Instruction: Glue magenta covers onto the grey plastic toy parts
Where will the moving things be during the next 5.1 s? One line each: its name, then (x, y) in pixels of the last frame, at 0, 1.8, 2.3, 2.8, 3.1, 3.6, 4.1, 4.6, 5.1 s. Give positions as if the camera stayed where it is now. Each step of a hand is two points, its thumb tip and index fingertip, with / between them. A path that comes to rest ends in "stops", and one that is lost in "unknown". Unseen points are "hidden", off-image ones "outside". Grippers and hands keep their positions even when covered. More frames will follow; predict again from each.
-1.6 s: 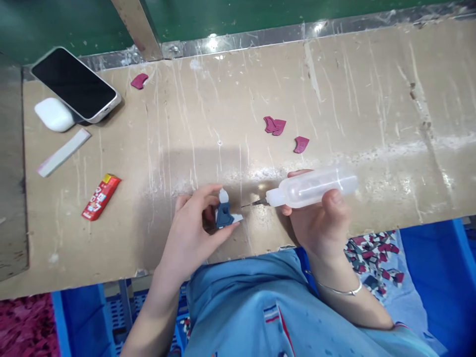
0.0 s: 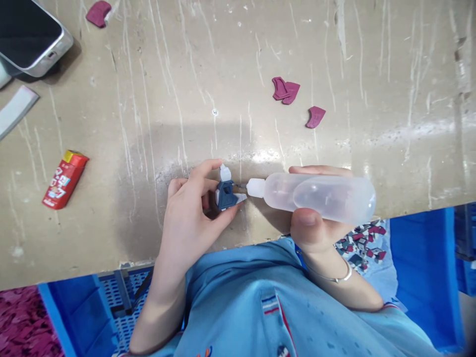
translucent glue bottle with needle tip: (315, 195) hidden (316, 205) (326, 202) (407, 124) (416, 118) stops
grey plastic toy part: (227, 192) (227, 193) (227, 194) (225, 193) (220, 197) (217, 196) (224, 187) stops
magenta cover: (315, 117) (315, 117) (315, 117) (315, 117) (315, 117) (299, 112) (285, 163) (227, 186) (224, 195)
left hand: (229, 202)/(225, 166) (230, 203)/(222, 167) (228, 203)/(223, 167) (231, 201)/(223, 168) (224, 199)/(214, 170) (224, 197)/(214, 171) (231, 188)/(214, 162) (228, 196)/(219, 162) (241, 212)/(211, 162)

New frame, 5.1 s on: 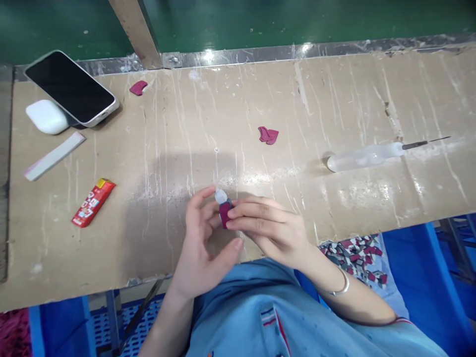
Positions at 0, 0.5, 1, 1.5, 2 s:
grey plastic toy part: (224, 207) (231, 219) (231, 218) (233, 219) (242, 219)
magenta cover: (225, 214) (225, 219) (226, 221) (231, 223) (234, 229)
left hand: (239, 229)/(215, 188) (239, 226)/(219, 193) (232, 226)/(219, 193) (235, 226)/(220, 196) (241, 228)/(233, 217)
right hand: (244, 224)/(221, 229) (234, 239)/(254, 219) (235, 241)/(253, 222) (235, 233)/(245, 213) (241, 228)/(237, 218)

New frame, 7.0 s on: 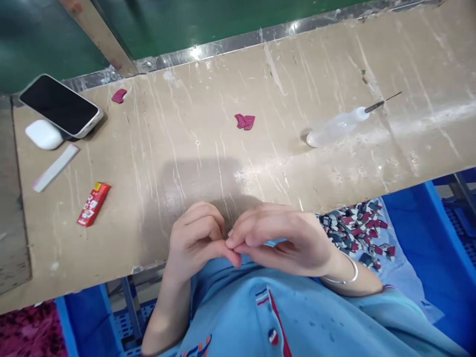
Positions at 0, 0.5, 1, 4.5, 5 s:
left hand: (254, 269)/(212, 251) (239, 281)/(207, 266) (246, 239)/(206, 261) unknown
right hand: (235, 252)/(236, 258) (233, 273)/(237, 295) unknown

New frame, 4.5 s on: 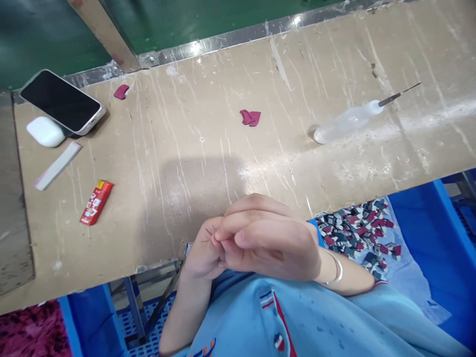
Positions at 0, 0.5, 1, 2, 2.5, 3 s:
translucent glue bottle with needle tip: (347, 123) (347, 123) (347, 123) (347, 123) (340, 121) (284, 186)
grey plastic toy part: hidden hidden outside outside (223, 186) (223, 194)

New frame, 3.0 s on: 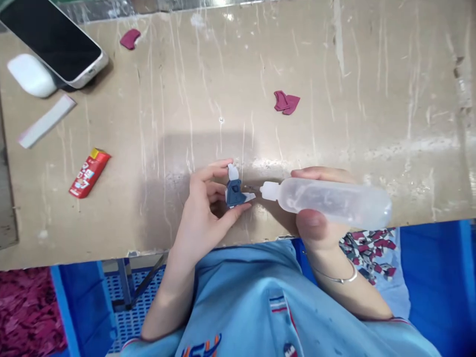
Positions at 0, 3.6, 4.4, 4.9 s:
translucent glue bottle with needle tip: (331, 201) (347, 230) (341, 237) (352, 205)
left hand: (251, 207)/(228, 179) (252, 206)/(238, 180) stops
right hand: (293, 214)/(285, 178) (294, 225)/(287, 205) (272, 250)/(291, 234) unknown

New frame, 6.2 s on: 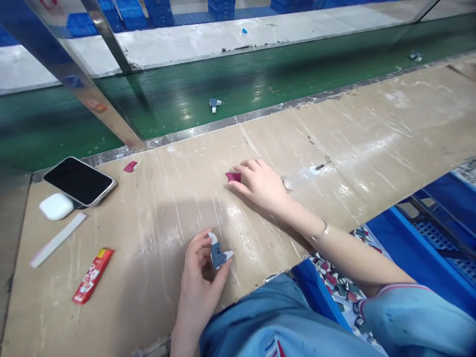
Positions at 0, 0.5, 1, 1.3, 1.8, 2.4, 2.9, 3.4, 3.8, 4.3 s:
magenta cover: (231, 178) (228, 232) (223, 247) (221, 249) (220, 253) (209, 262) stops
left hand: (225, 255)/(210, 243) (228, 254)/(211, 238) (230, 256)/(213, 237) (229, 257)/(214, 238) (225, 262)/(215, 239) (217, 267)/(199, 249) (223, 265)/(207, 244) (216, 264)/(208, 242) (223, 264)/(208, 240) (220, 264)/(204, 234)
right hand: (227, 185)/(230, 181) (231, 231)/(216, 232) (232, 247)/(213, 248) (231, 253)/(212, 251) (222, 263)/(211, 260) (223, 270)/(213, 264) stops

